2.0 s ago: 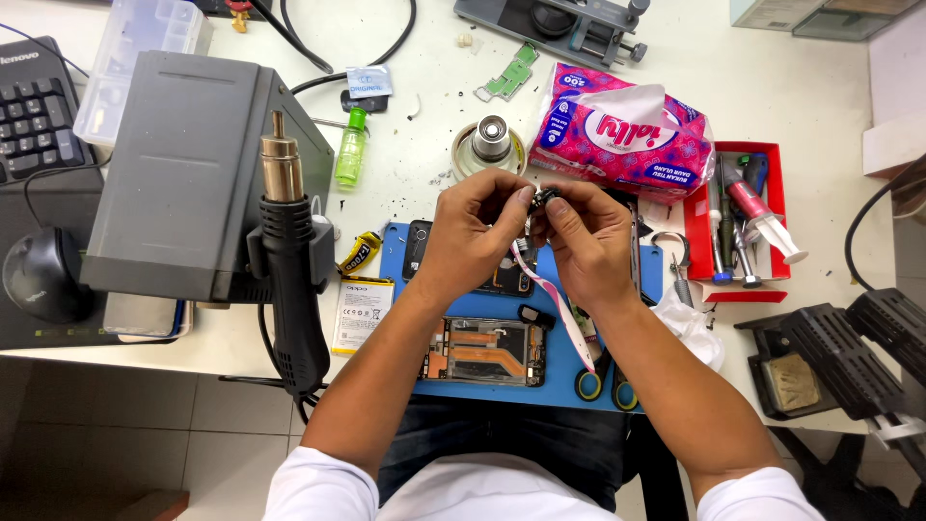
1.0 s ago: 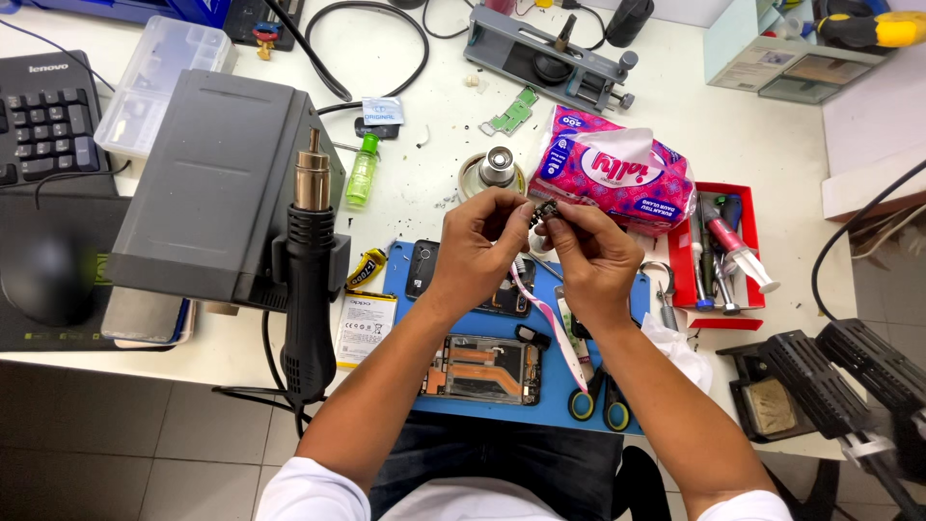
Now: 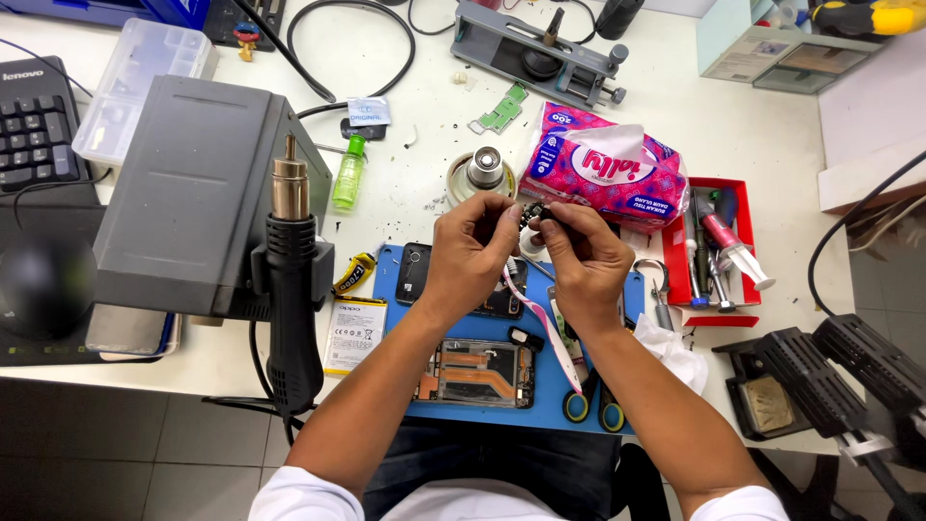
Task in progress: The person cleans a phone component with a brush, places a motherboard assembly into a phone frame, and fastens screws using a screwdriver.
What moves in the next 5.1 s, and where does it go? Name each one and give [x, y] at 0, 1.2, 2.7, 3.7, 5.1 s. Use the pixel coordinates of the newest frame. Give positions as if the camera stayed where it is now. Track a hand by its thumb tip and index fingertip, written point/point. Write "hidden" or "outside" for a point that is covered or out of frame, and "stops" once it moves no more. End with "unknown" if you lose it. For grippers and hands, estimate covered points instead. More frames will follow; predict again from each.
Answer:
small black circuit board: [532, 213] [538, 219] [539, 221] [536, 244] [540, 364]
left hand: [516, 208]/[524, 214] [523, 213]/[529, 217] [523, 215]/[529, 221] [534, 232]/[535, 246] [533, 369]/[542, 360]
right hand: [546, 223]/[551, 207] [547, 224]/[555, 207] [547, 225]/[537, 218] [548, 237]/[544, 245] [546, 355]/[542, 365]

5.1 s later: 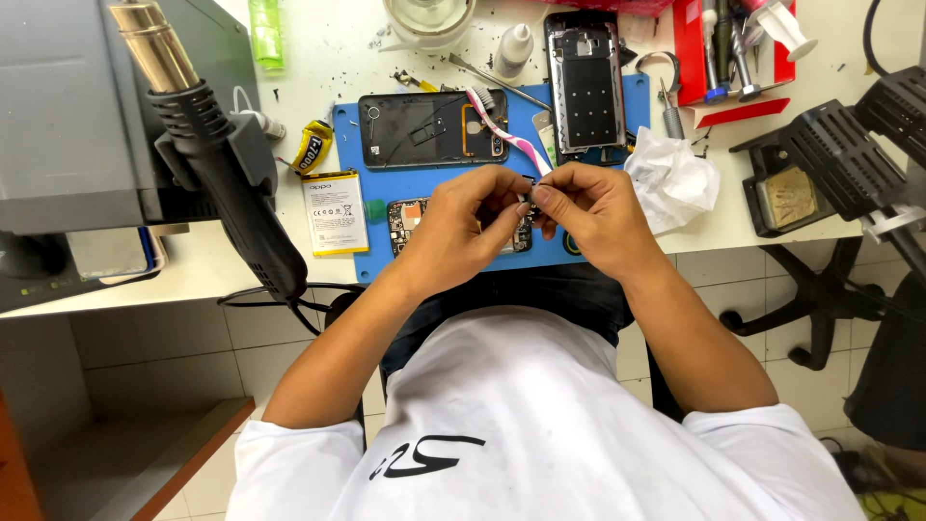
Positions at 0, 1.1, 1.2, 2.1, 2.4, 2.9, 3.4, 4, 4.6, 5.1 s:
small black circuit board: [530, 198] [514, 214] [513, 214] [514, 215] [513, 214] [523, 221] [535, 221] [546, 217] [546, 207] [547, 208]
left hand: [521, 204]/[530, 193] [512, 224]/[513, 210] [513, 223]/[514, 208] [513, 228]/[516, 207] [511, 224]/[512, 204] [516, 224]/[521, 204] [533, 230]/[542, 202] [530, 203]/[532, 215] [527, 196]/[527, 216] [523, 203]/[539, 206]
right hand: [537, 187]/[534, 199] [559, 216]/[554, 207] [559, 216]/[554, 207] [561, 214]/[554, 206] [561, 215]/[554, 207] [535, 244]/[542, 225] [535, 233]/[535, 221] [547, 234]/[547, 203] [554, 216]/[550, 197] [552, 213]/[553, 198]

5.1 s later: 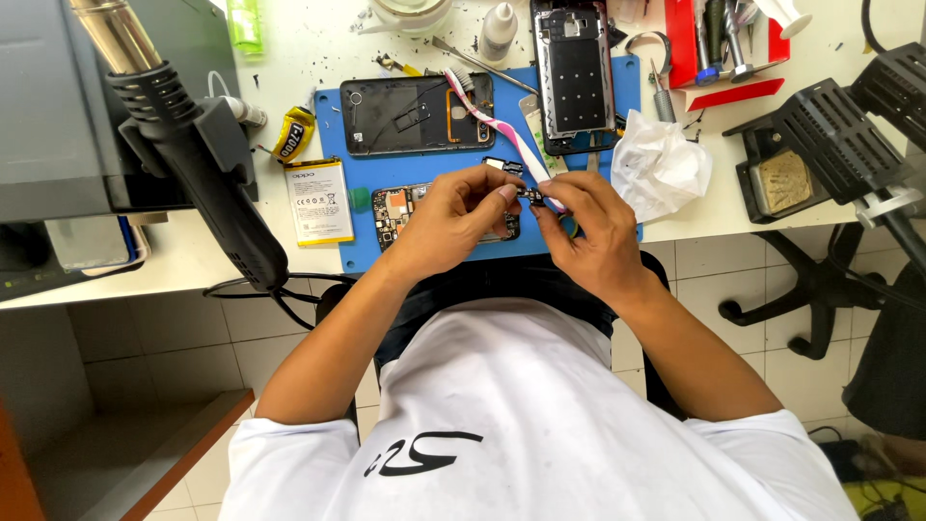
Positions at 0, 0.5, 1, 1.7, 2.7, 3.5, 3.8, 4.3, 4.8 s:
small black circuit board: [532, 195] [528, 196] [547, 195] [505, 215] [509, 214] [510, 214] [505, 216] [508, 211] [507, 195]
left hand: [508, 191]/[524, 193] [505, 186]/[524, 187] [508, 222]/[501, 190] [491, 234]/[490, 198] [493, 212]/[490, 198] [491, 214]/[495, 197] [493, 209]/[500, 199] [495, 209]/[502, 197] [500, 199]/[497, 207]
right hand: [538, 200]/[538, 185] [534, 200]/[532, 185] [545, 193]/[544, 190] [519, 209]/[521, 219] [513, 223]/[518, 186] [512, 225]/[516, 180] [507, 222]/[509, 214] [511, 219]/[516, 226] [514, 186]/[504, 182]

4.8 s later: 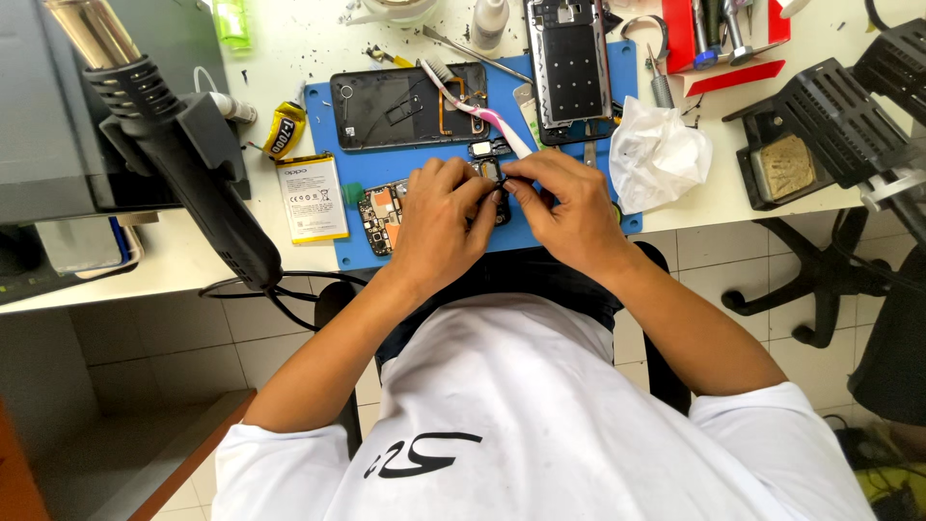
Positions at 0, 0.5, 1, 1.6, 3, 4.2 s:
small black circuit board: [502, 187] [489, 173] [490, 173] [492, 181] stops
left hand: [495, 192]/[492, 200] [481, 192]/[483, 161] [481, 178]/[477, 168] [483, 185]/[481, 163] [492, 175]/[489, 167] [482, 232]/[484, 140]
right hand: [508, 177]/[499, 173] [498, 158]/[488, 160] [508, 171]/[497, 167] [504, 210]/[501, 199] [517, 199]/[512, 182] [520, 198]/[519, 185]

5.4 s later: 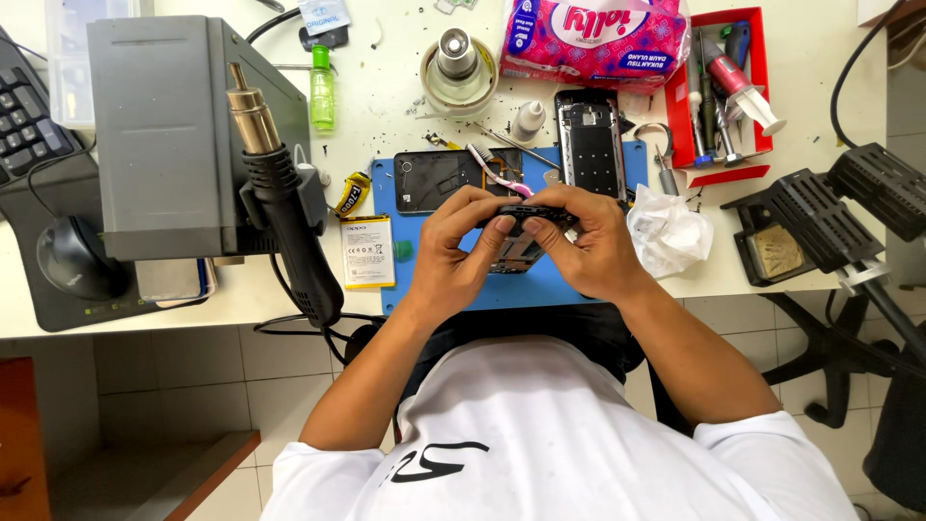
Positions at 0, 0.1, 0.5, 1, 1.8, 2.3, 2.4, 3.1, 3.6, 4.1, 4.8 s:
small black circuit board: [524, 213] [521, 209] [510, 194] [508, 181] [526, 177] [532, 166] [529, 166] [520, 170] [513, 168] [511, 175] [514, 189]
phone frame with orange flex cables: [514, 240] [512, 240] [508, 236] [504, 235] [502, 236] [501, 233] [501, 230] [499, 232] [497, 234] [493, 236] [493, 242]
left hand: [504, 213]/[522, 193] [501, 208]/[520, 190] [500, 208]/[509, 181] [496, 198]/[503, 175] [484, 188]/[496, 174] [483, 178]/[500, 169] [485, 176]/[504, 169] [486, 180]/[505, 170] [481, 175]/[500, 167] [482, 180]/[499, 172] [508, 187]/[515, 187]
right hand: [527, 214]/[522, 209] [525, 212]/[520, 205] [524, 193]/[531, 179] [518, 186]/[526, 180] [552, 180]/[554, 175] [558, 173]/[553, 145] [554, 167]/[548, 162] [540, 164]/[536, 170] [535, 168]/[532, 169] [532, 176]/[527, 176] [530, 194]/[529, 180]

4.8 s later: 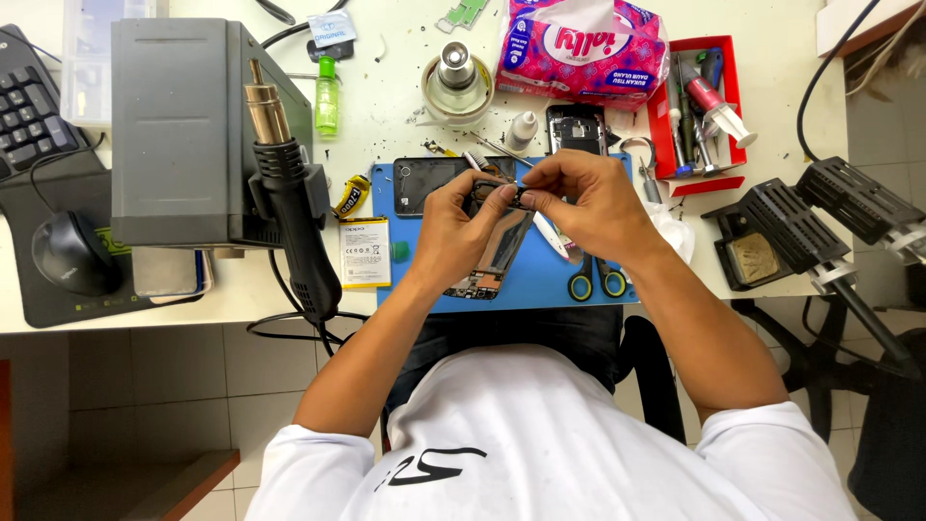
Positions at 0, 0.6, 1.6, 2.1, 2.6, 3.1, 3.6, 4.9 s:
small black circuit board: [509, 190] [505, 181] [509, 176] [507, 179] [507, 180] [510, 181] [516, 185] [541, 165]
left hand: [505, 187]/[511, 188] [508, 181]/[509, 181] [489, 163]/[517, 175] [488, 166]/[513, 178] [486, 165]/[509, 176] [487, 170]/[510, 181] [486, 173]/[510, 189] [497, 171]/[519, 176]
right hand: [524, 195]/[524, 181] [522, 187]/[516, 186] [520, 178]/[514, 167] [518, 180]/[515, 174] [513, 184]/[509, 174] [518, 184]/[516, 176] [531, 185]/[523, 177] [552, 174]/[550, 143]

